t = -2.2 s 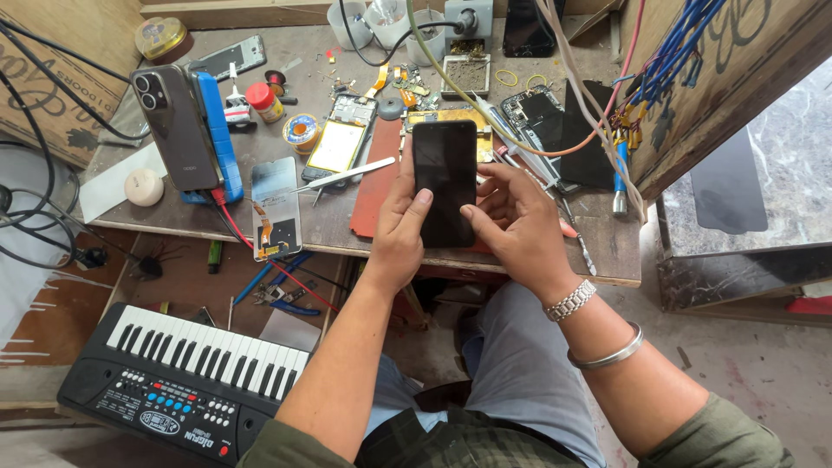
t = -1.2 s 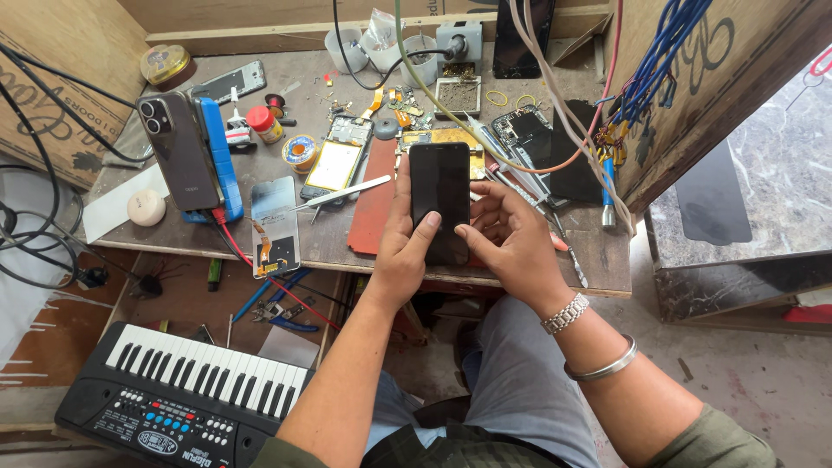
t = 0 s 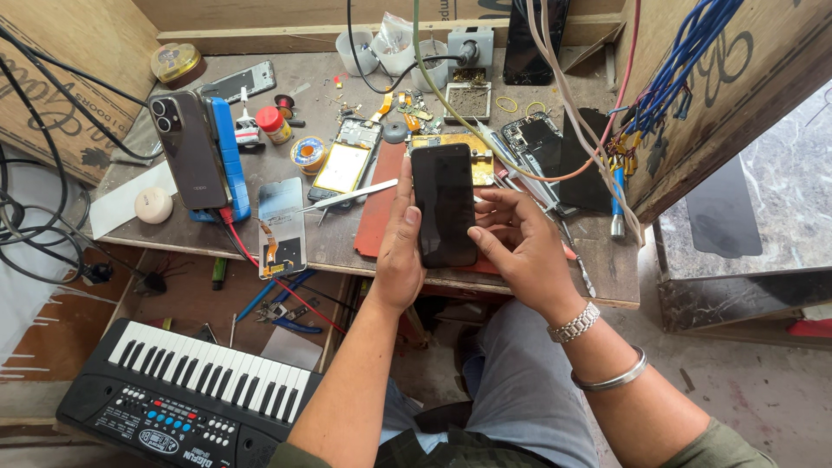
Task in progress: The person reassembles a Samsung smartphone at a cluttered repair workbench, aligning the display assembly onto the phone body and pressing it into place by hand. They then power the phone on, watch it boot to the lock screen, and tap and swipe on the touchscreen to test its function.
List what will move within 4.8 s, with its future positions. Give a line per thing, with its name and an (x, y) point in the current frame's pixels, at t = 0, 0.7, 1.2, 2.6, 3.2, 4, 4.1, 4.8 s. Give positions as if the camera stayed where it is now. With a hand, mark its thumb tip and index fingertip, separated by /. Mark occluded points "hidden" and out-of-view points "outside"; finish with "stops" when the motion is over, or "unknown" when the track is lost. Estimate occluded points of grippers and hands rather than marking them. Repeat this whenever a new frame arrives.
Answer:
black Samsung smartphone: (445, 205) (462, 208) (468, 208) (442, 218) (441, 226) (413, 197) (412, 200) (425, 197)
left hand: (411, 207)/(409, 158) (425, 201)/(463, 179) (424, 183)/(487, 164) (404, 192)/(465, 181) (397, 199)/(455, 181) (372, 165)/(433, 155) (369, 171)/(412, 145) (385, 165)/(427, 140)
right hand: (472, 234)/(480, 195) (484, 226)/(489, 186) (510, 227)/(525, 178) (474, 235)/(484, 191) (477, 239)/(492, 186) (502, 200)/(489, 217) (500, 195)/(491, 217) (495, 201)/(500, 191)

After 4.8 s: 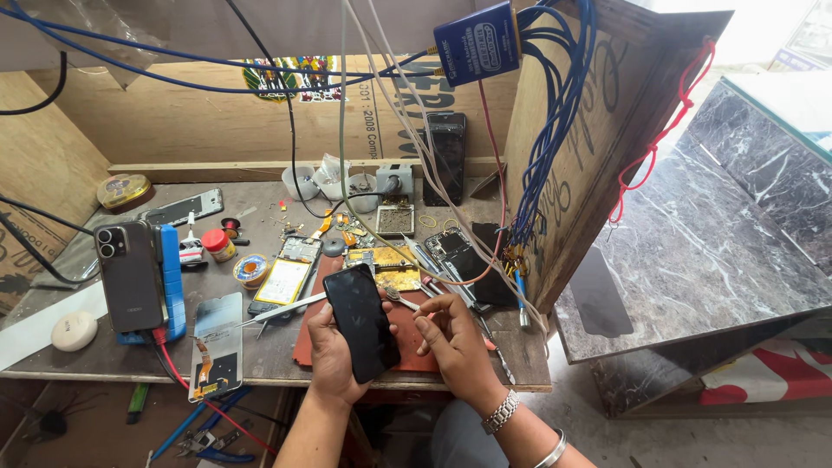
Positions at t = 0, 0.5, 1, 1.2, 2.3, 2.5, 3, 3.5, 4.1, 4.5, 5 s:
black Samsung smartphone: (361, 322) (357, 322) (354, 323) (353, 324) (352, 325) (350, 324) (342, 327) (341, 328) (333, 331) (327, 333) (326, 335)
left hand: (326, 299)/(360, 273) (320, 299)/(351, 269) (316, 301)/(333, 262) (317, 302)/(335, 263) (315, 305)/(341, 273) (314, 305)/(333, 268) (304, 308)/(325, 273) (305, 308)/(339, 284) (297, 311)/(336, 289) (290, 314)/(330, 293) (290, 314)/(330, 295)
right hand: (420, 322)/(424, 311) (422, 322)/(417, 305) (422, 322)/(416, 306) (423, 320)/(416, 308) (417, 327)/(412, 308) (415, 326)/(410, 309) (404, 331)/(400, 312) (402, 332)/(398, 313) (394, 335)/(389, 316) (388, 337)/(383, 318) (388, 338)/(383, 320)

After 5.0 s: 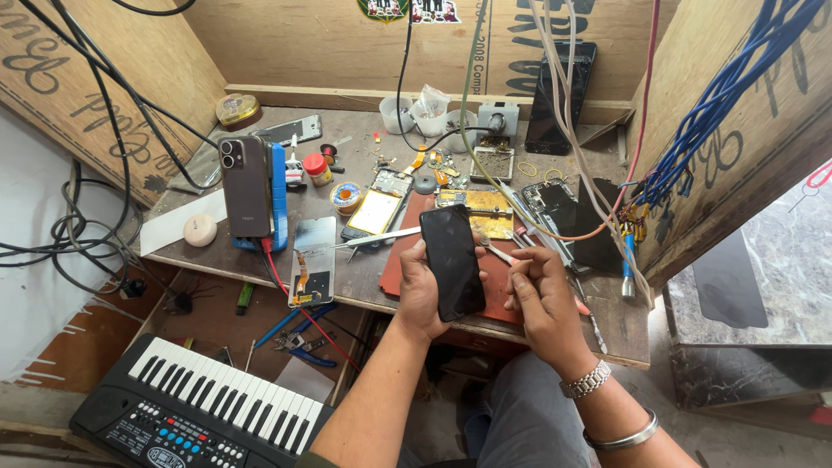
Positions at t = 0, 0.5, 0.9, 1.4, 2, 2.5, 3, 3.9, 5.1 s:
black Samsung smartphone: (452, 263) (455, 260) (454, 261) (453, 264) (452, 264) (452, 265) (457, 256) (546, 242) (490, 296)
left hand: (419, 236)/(461, 223) (423, 234)/(463, 221) (421, 236)/(462, 225) (420, 239)/(461, 228) (419, 239)/(462, 230) (419, 239)/(459, 224) (422, 232)/(466, 217) (547, 232)/(549, 221) (469, 322)/(472, 260)
right hand: (517, 277)/(515, 258) (521, 275)/(519, 256) (519, 277)/(517, 256) (518, 278)/(515, 258) (513, 280)/(512, 259) (513, 280)/(512, 259) (519, 276)/(517, 253) (555, 264)/(576, 228) (490, 296)/(514, 274)

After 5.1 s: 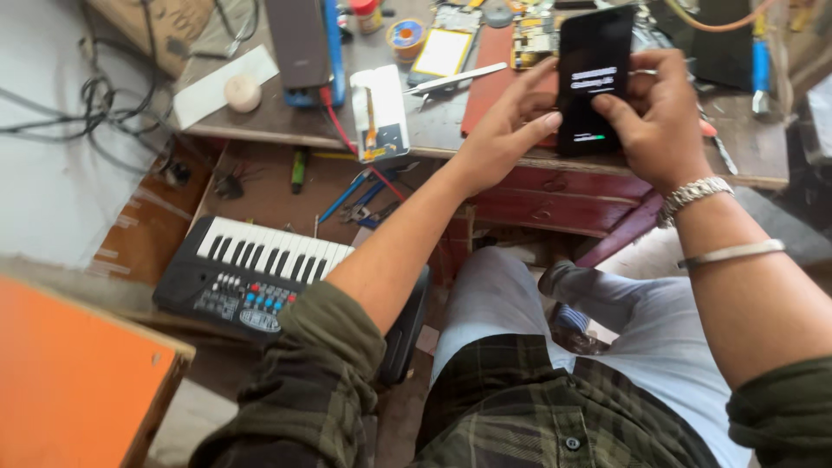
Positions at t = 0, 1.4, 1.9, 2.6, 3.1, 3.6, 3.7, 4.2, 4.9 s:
black Samsung smartphone: (594, 82) (613, 66) (605, 52) (585, 41) stops
left hand: (574, 108)/(574, 34) (581, 133)/(583, 62) (568, 122)/(569, 63) (552, 108)/(550, 50) (551, 108)/(550, 55) (548, 112)/(555, 61) stops
right hand: (589, 89)/(624, 53) (615, 83)/(639, 46) (608, 79)/(637, 41) (593, 76)/(609, 25) (592, 76)/(609, 27) (592, 76)/(612, 29) (591, 78)/(609, 31) stops

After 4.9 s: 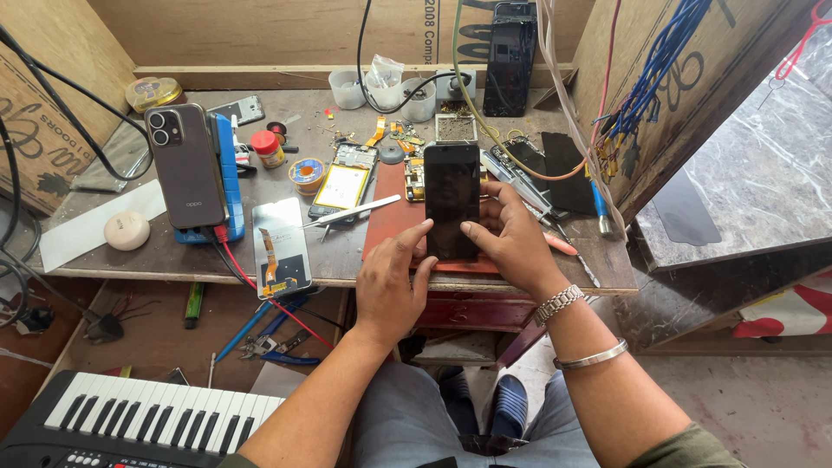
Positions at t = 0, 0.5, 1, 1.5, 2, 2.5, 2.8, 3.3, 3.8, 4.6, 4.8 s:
black Samsung smartphone: (451, 202) (452, 201) (452, 203) (456, 206) (460, 206) (454, 205) (447, 202) (435, 209) (418, 209) (444, 211) (446, 225)
left hand: (432, 259)/(428, 221) (431, 258)/(427, 219) (431, 261)/(426, 223) (434, 262)/(430, 226) (436, 262)/(434, 226) (432, 260)/(430, 224) (433, 263)/(425, 219) (458, 272)/(422, 218) (449, 267)/(407, 216) (423, 267)/(411, 218) (426, 270)/(412, 229)
right hand: (466, 227)/(473, 190) (464, 226)/(473, 189) (463, 228)/(471, 195) (463, 229)/(475, 196) (467, 231)/(478, 197) (472, 228)/(477, 192) (472, 227)/(471, 192) (460, 247)/(456, 206) (483, 222)/(484, 177) (525, 188)/(535, 179) (522, 192)/(533, 176)

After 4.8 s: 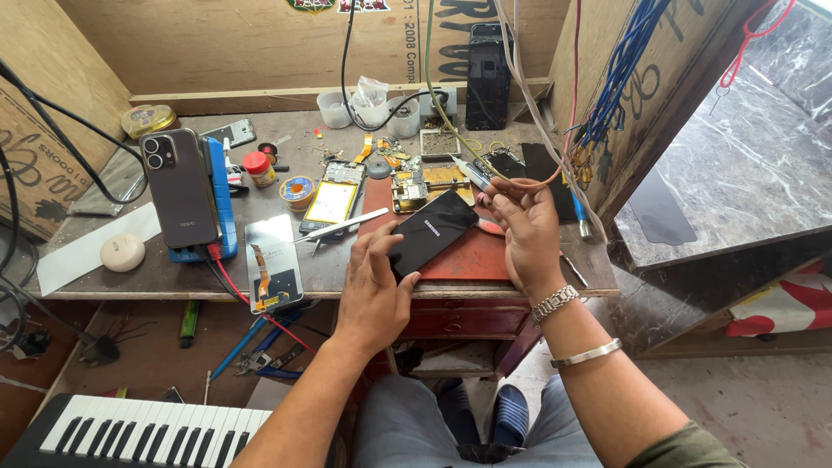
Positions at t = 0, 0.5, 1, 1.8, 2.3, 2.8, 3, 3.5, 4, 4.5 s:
left hand: (414, 276)/(398, 237) (413, 279)/(413, 258) (412, 267)/(408, 262) (408, 268)/(403, 267) (411, 266)/(409, 264) (407, 269)/(405, 267) (409, 268)/(405, 267) (407, 272)/(403, 272) stops
right hand: (502, 198)/(512, 183) (478, 228)/(485, 184) (452, 260)/(441, 201) (439, 279)/(420, 217) (448, 274)/(430, 208) (449, 274)/(435, 204) (450, 271)/(436, 203) (437, 287)/(421, 217) (443, 277)/(428, 210) (445, 273)/(430, 208)

